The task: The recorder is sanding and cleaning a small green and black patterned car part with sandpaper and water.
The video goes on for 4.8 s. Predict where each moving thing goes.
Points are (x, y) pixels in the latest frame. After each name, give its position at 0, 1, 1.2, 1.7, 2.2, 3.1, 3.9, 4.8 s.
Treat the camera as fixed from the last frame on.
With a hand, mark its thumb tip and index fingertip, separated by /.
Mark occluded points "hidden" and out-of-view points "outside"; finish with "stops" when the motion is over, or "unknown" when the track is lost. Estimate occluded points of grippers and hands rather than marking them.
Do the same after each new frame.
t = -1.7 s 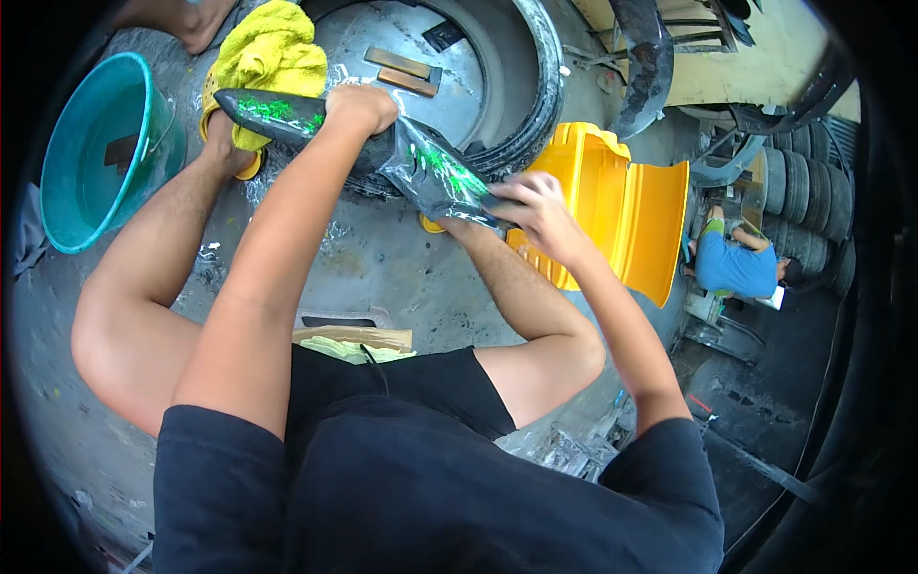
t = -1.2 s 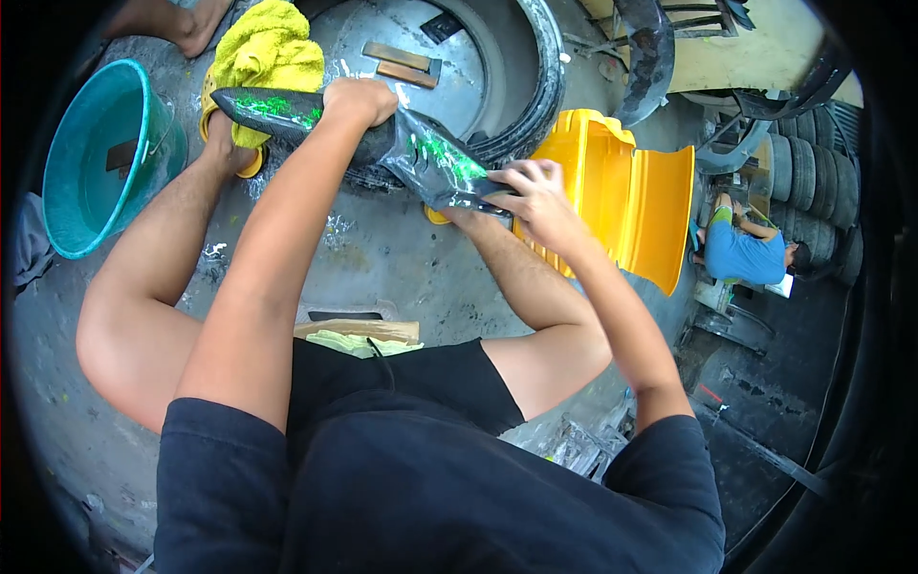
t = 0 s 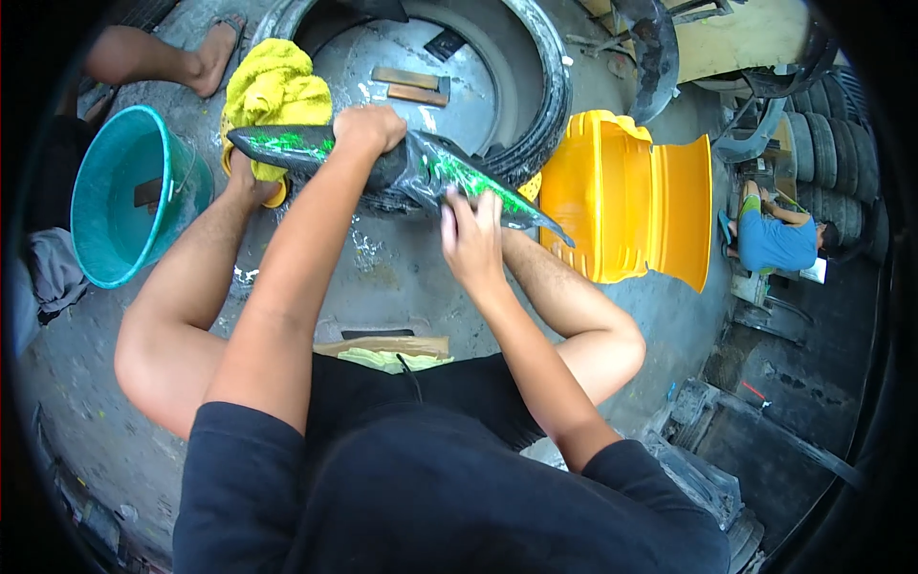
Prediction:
green and black patterned car part: (400, 164) (418, 167) (419, 167) (408, 164) (402, 164) (386, 148) (393, 158) (392, 146)
blue sanding block wrapped in sandpaper: (462, 197) (594, 220) (608, 223) (557, 189) (604, 233) (437, 146) (449, 143) (558, 220)
left hand: (406, 120)/(385, 120) (531, 295)/(529, 239) (530, 299)/(530, 243) (533, 253)/(520, 199) (435, 233)/(410, 181) (446, 178)/(429, 139) (371, 217)/(346, 160) (475, 216)/(477, 160)
right hand: (448, 205)/(454, 185) (582, 226)/(585, 220) (599, 211)/(600, 201) (561, 210)/(549, 179) (594, 210)/(596, 212) (432, 157)/(427, 138) (436, 148)/(444, 130) (562, 199)/(571, 186)

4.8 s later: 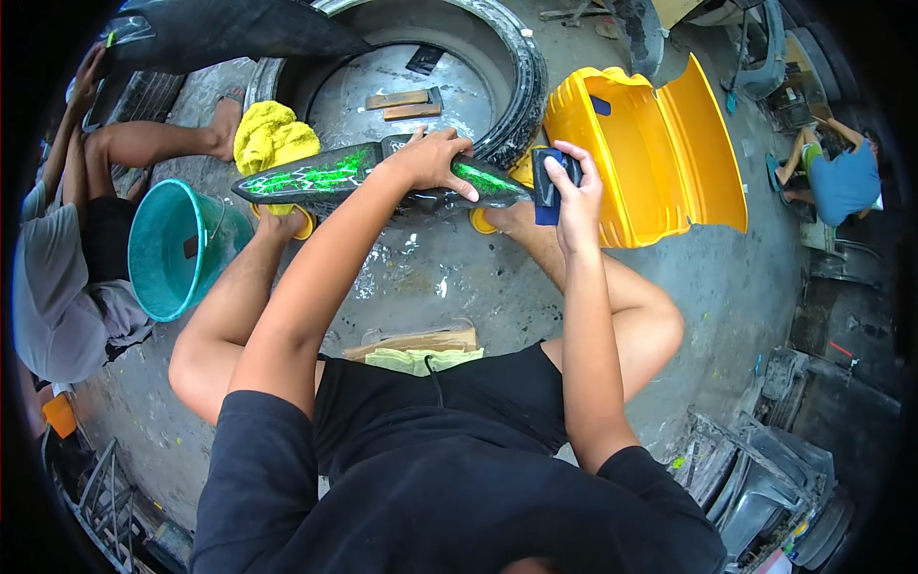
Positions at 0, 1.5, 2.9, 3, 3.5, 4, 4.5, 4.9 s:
blue sanding block wrapped in sandpaper: (549, 185) (542, 225) (492, 217) (527, 216) (532, 220) (570, 203) (530, 207) (529, 197)
left hand: (472, 204)/(465, 153) (467, 152)/(441, 154) (471, 161)/(444, 163) (472, 159)/(444, 162) (476, 156)/(451, 160) (467, 148)/(440, 159) (487, 156)/(456, 157) (478, 151)/(454, 159)
right hand: (545, 162)/(553, 147) (530, 211)/(539, 186) (519, 233)/(482, 215) (540, 239)/(504, 219) (538, 238)/(503, 221) (565, 210)/(559, 178) (529, 227)/(516, 194) (528, 209)/(509, 187)

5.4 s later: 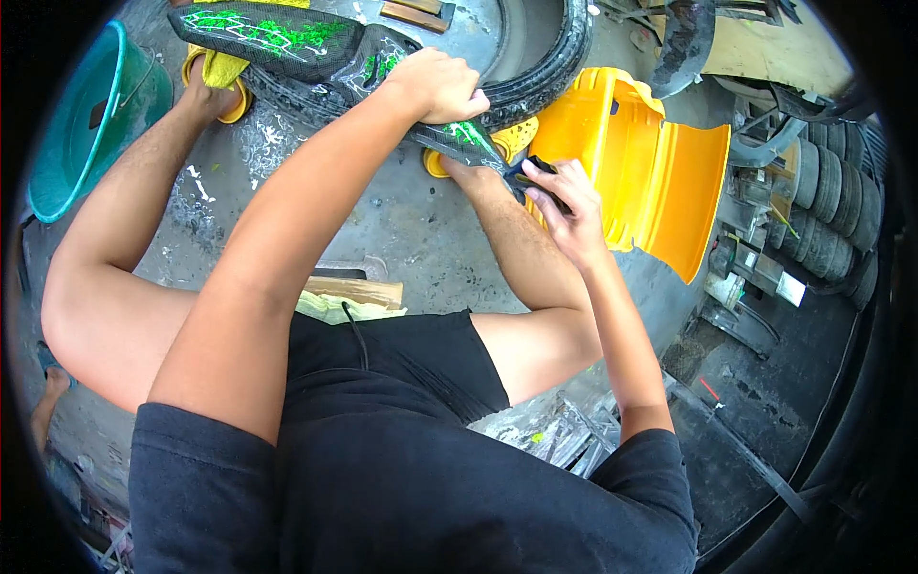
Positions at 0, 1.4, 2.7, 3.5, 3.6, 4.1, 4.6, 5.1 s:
blue sanding block wrapped in sandpaper: (544, 182) (524, 170) (510, 157) (501, 137) (496, 139) (518, 169) (521, 182) (472, 164)
right hand: (527, 189)/(521, 161) (517, 196)/(512, 170) (505, 190)/(499, 161) (494, 163)/(492, 133) (490, 159)/(490, 129) (505, 179)/(510, 149) (512, 194)/(504, 169) (491, 187)/(469, 163)

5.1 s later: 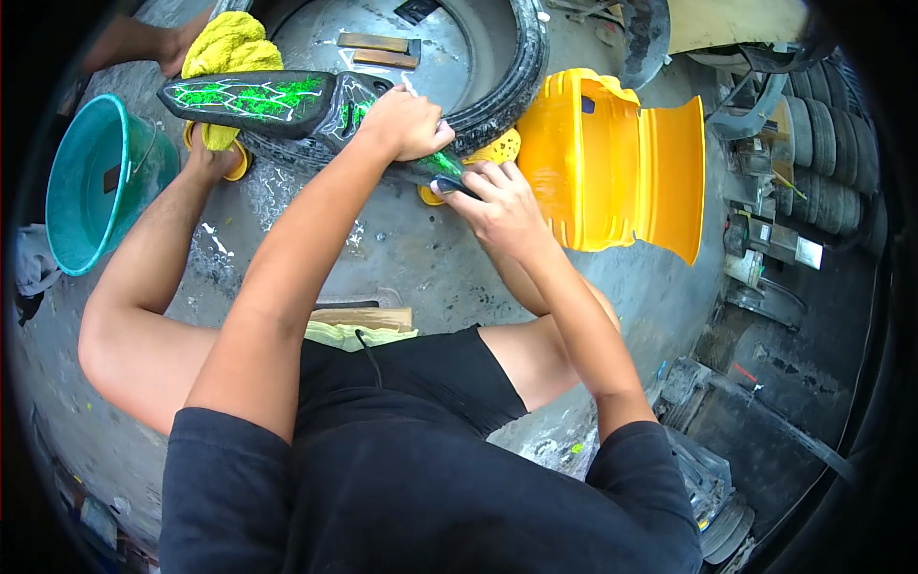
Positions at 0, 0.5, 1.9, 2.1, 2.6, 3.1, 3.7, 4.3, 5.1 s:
blue sanding block wrapped in sandpaper: (455, 187) (492, 189) (499, 200) (478, 178) (456, 185) (498, 192) (456, 176) (583, 169) (464, 148)
left hand: (445, 125)/(416, 127) (443, 125)/(414, 127) (447, 124)/(418, 125) (449, 124)/(421, 124) (446, 126)/(418, 125) (453, 126)/(425, 128) (447, 125)/(419, 126) (440, 126)/(439, 106) (447, 175)/(442, 162)
right hand: (477, 205)/(451, 186) (497, 212)/(475, 192) (501, 221)/(483, 201) (483, 207)/(467, 185) (476, 208)/(446, 190) (501, 207)/(469, 190) (474, 198)/(448, 181) (581, 168)/(587, 155) (487, 160)/(482, 135)

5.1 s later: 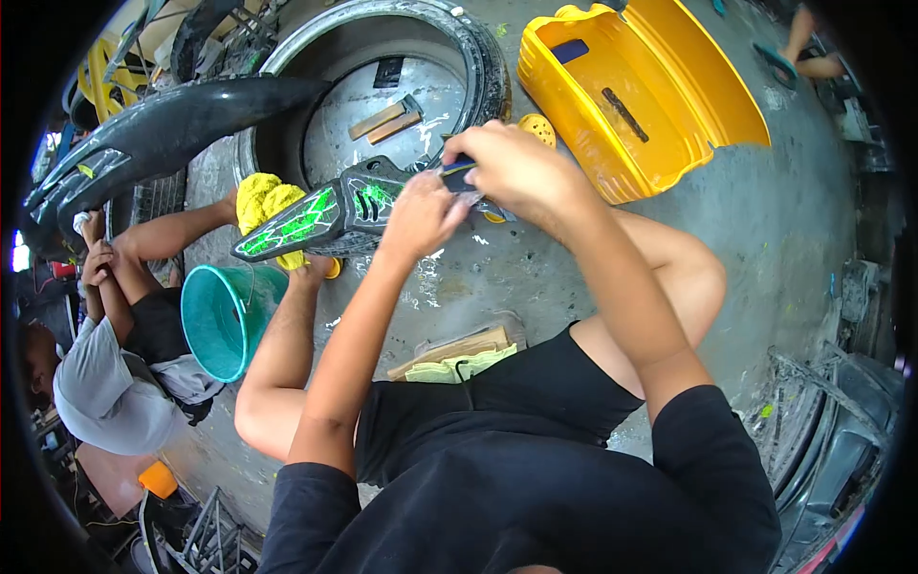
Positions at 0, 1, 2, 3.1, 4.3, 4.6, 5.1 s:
green and black patterned car part: (359, 198) (346, 123) (410, 115) (431, 120) (376, 192) (365, 198) (433, 120)
blue sanding block wrapped in sandpaper: (460, 174) (586, 120) (476, 86) (494, 89) (488, 107) (485, 105) (524, 87)
left hand: (474, 200)/(469, 190) (379, 67)/(349, 74) (435, 123)/(410, 101) (443, 124)/(428, 109) (457, 136)/(441, 115) (448, 133)/(429, 111) (447, 130)/(424, 116)
right hand: (485, 171)/(470, 153) (586, 113)/(588, 86) (479, 95)/(485, 76) (488, 107)/(490, 80) (483, 128)/(479, 96) (478, 120)/(474, 94) (514, 107)/(506, 74)

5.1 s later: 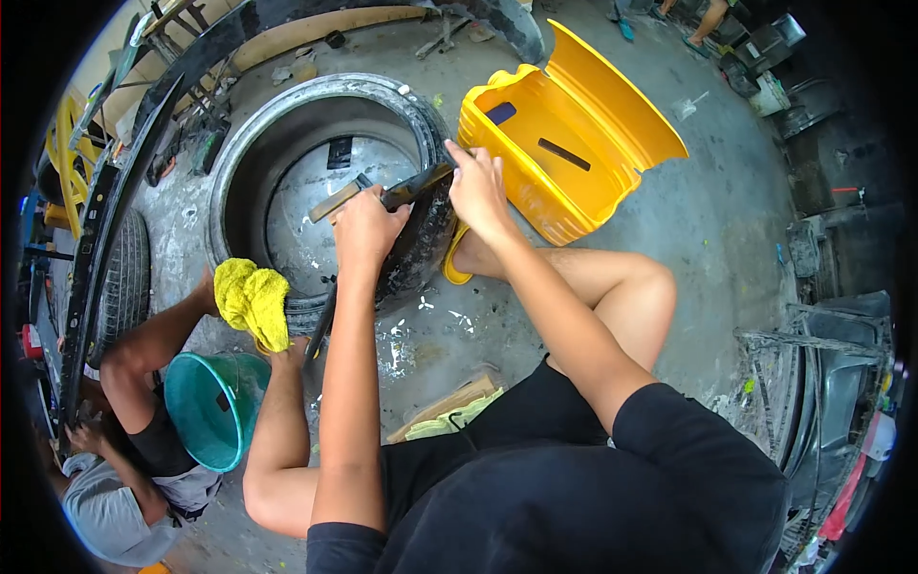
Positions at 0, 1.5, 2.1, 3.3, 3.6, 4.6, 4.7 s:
green and black patterned car part: (390, 199) (378, 192) (347, 216) (398, 266) (397, 271) (349, 293) (351, 293)
blue sanding block wrapped in sandpaper: (465, 156) (456, 166) (503, 234) (478, 239) (477, 235) (464, 232) (465, 233)
left hand: (404, 208)/(381, 197) (392, 200)/(372, 188) (355, 180)/(332, 176) (417, 214)/(380, 191) (434, 243)/(388, 190) (401, 214)/(386, 212) (402, 213)/(388, 212)
right hand: (458, 177)/(447, 147) (461, 192)/(436, 155) (501, 224)/(501, 200) (477, 226)/(467, 212) (478, 220)/(469, 210) (458, 209)/(449, 201) (461, 207)/(452, 201)

